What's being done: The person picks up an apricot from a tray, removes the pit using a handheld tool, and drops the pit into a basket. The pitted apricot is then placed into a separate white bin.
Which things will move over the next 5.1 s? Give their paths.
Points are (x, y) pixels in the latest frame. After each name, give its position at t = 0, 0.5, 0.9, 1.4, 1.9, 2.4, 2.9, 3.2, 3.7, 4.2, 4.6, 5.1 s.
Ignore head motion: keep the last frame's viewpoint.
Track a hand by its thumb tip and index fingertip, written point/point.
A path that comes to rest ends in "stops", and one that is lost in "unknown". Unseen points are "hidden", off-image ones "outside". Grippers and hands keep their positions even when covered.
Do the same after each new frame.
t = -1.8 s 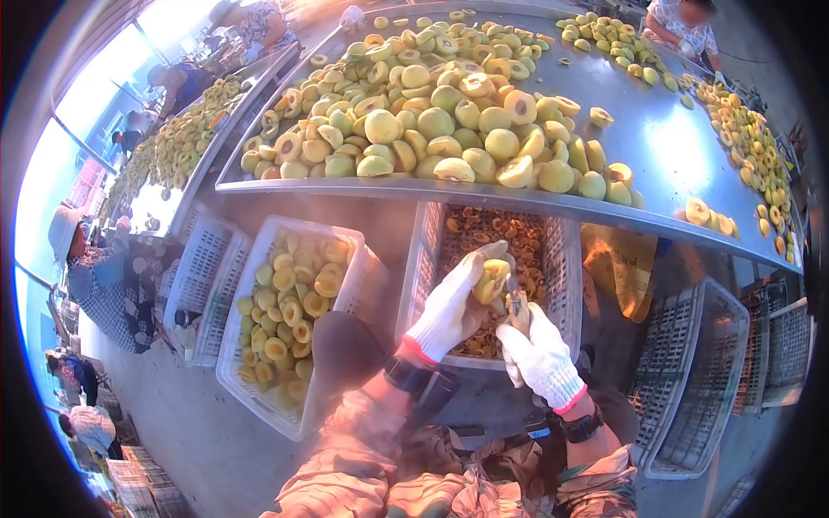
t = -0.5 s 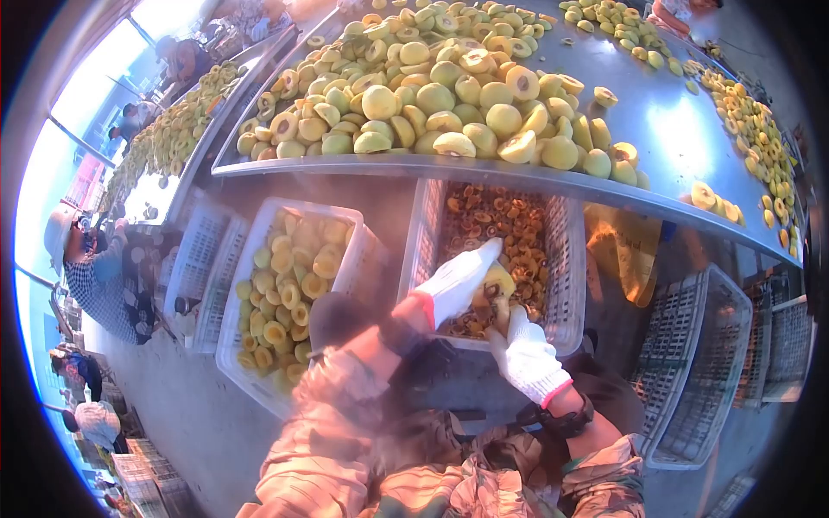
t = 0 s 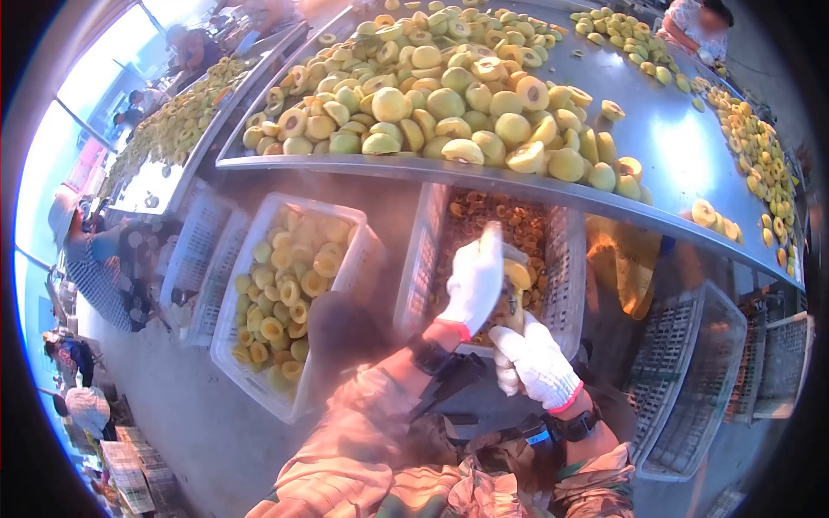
wooden-handled pitting tool: (514, 311) (506, 315) (512, 307) (540, 296) (488, 313) (497, 311) (584, 286) (603, 284) (552, 269) (504, 281) (566, 281) (572, 281)
yellow-green apricot half: (514, 275) (506, 278) (502, 272) (248, 264) hidden hidden hidden hidden hidden hidden hidden hidden
yellow-green apricot half: (487, 146) (487, 146) (487, 146) (487, 146) (487, 146) (487, 146) (488, 157) (489, 165) (490, 181) (488, 252) hidden hidden
left hand: (496, 227)/(518, 258) (479, 231)/(515, 261) (471, 226)/(514, 248) (212, 245)/(239, 241) (348, 369)/(335, 359) (323, 413)/(320, 402) (506, 140)/(496, 118) (504, 158)/(498, 126) (466, 163)/(494, 143) (459, 218)/(481, 226) (365, 184)/(343, 142) (453, 132)/(456, 116)
right hand: (497, 333)/(500, 336) (489, 335)/(491, 336) (511, 332)/(509, 338) (525, 308)/(529, 315) (471, 335)/(479, 331) (478, 335)/(486, 331) (560, 298)/(564, 299) (583, 294)/(584, 291) (537, 289)/(530, 284) (493, 297)/(495, 298) (552, 295)/(550, 300) (554, 292)/(552, 294)

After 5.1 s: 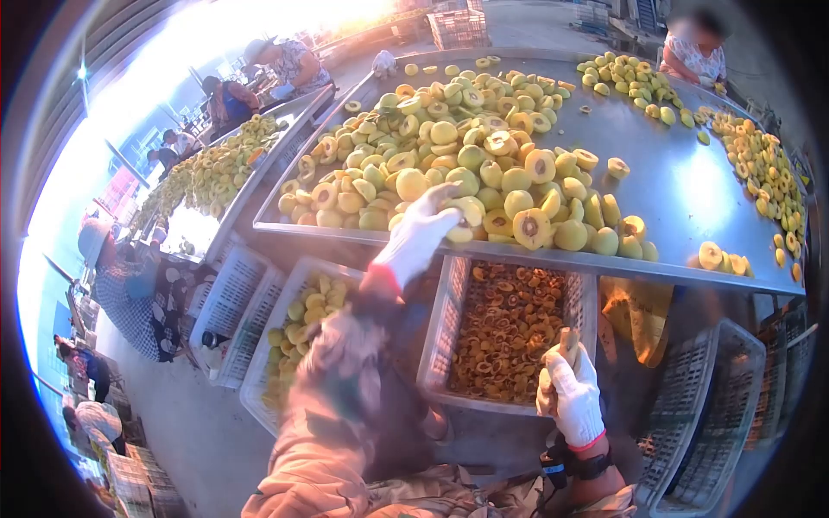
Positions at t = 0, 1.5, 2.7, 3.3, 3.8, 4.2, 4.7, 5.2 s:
wooden-handled pitting tool: (569, 344) (508, 363) (523, 362) (561, 345) (512, 359) (497, 358) (499, 374) hidden
yellow-green apricot half: (461, 231) (503, 334) hidden hidden hidden hidden hidden hidden
yellow-green apricot half: (531, 228) (531, 228) (531, 228) (524, 233) (458, 323) (485, 331) (495, 343) hidden
left hand: (465, 217)/(468, 199) (488, 304)/(514, 316) (355, 310)/(335, 308) (536, 234)/(514, 215) (429, 301)/(456, 301) (456, 305)/(487, 313) (480, 308)/(498, 330) (491, 313)/(490, 325)
right hand: (552, 356)/(551, 357) (492, 379)/(492, 383) (524, 381)/(517, 391) (555, 362)/(548, 372) (501, 377)/(517, 360) (483, 371)/(498, 362) (484, 388)/(498, 386) (481, 388)/(488, 396)

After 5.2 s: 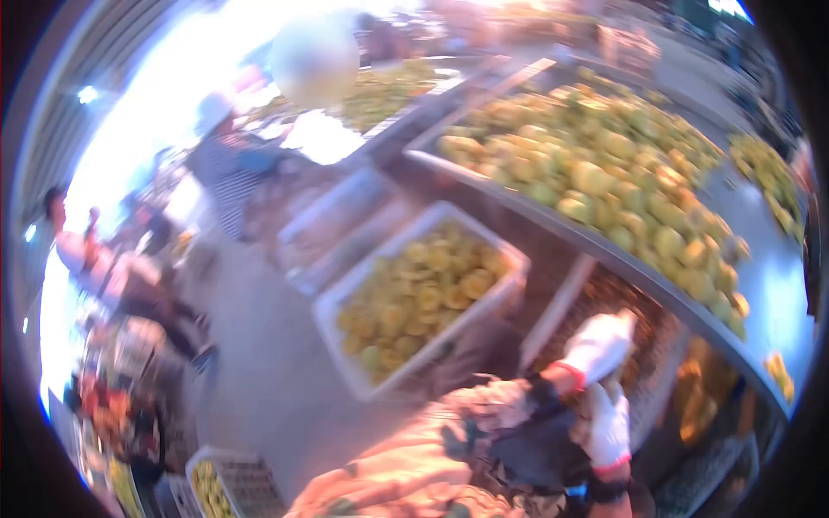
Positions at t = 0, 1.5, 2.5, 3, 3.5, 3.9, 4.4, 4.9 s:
wooden-handled pitting tool: hidden (587, 369) (597, 378) (605, 373) (625, 373) (650, 366) (627, 361) (624, 361)
yellow-green apricot half: hidden (598, 344) (609, 354) (620, 351) hidden hidden hidden hidden
yellow-green apricot half: (574, 210) (574, 210) (574, 210) (574, 210) (574, 210) (580, 202) (592, 289) (609, 322)
left hand: (626, 323)/(614, 335) (591, 309)/(602, 331) (609, 304)/(615, 342) (612, 313)/(622, 342) (418, 288)/(410, 285) (593, 217)/(576, 186) (585, 247)/(611, 272) (608, 286)/(624, 302)
right hand: (595, 386)/(595, 397) (565, 380)/(568, 388) (582, 389)/(581, 394) (607, 385)/(600, 396) (625, 383)/(618, 388) (640, 378)/(632, 387) (612, 378)/(608, 382) (612, 370)/(607, 372)

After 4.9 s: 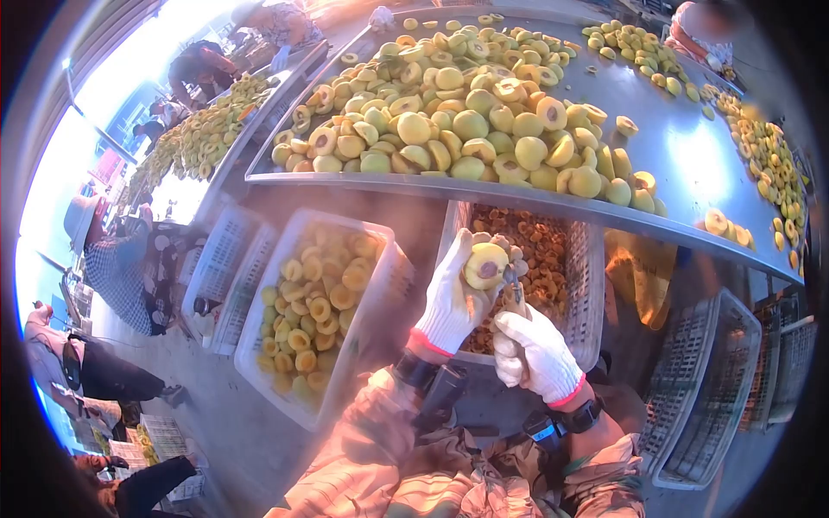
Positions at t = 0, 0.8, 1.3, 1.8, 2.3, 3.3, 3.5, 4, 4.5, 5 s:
wooden-handled pitting tool: (516, 302) (521, 296) (511, 312) (511, 314) (514, 309) (538, 292) (521, 291) (513, 295) (511, 302) (507, 303)
yellow-green apricot half: (484, 265) (511, 266) (507, 279) (512, 284) (519, 285) hidden hidden hidden hidden hidden
yellow-green apricot half: (413, 128) (413, 128) (413, 128) (413, 128) (413, 128) (394, 120) (432, 200) (491, 268) (497, 277) (500, 276)
left hand: (459, 233)/(486, 241) (495, 244)/(512, 237) (489, 238)/(514, 260) (495, 237)/(525, 264) (507, 238)/(539, 271) (414, 124)/(397, 115) (402, 177)/(426, 171) (479, 249)/(477, 237) (484, 254)/(497, 248) (485, 258)/(494, 255)
right hand: (504, 317)/(502, 320) (502, 315)/(506, 319) (494, 331)/(497, 335) (499, 335)/(499, 338) (507, 332)/(507, 341) (525, 315)/(529, 322) (507, 317)/(510, 322) (499, 313)/(498, 315) (494, 320)/(501, 322) (491, 321)/(496, 328)

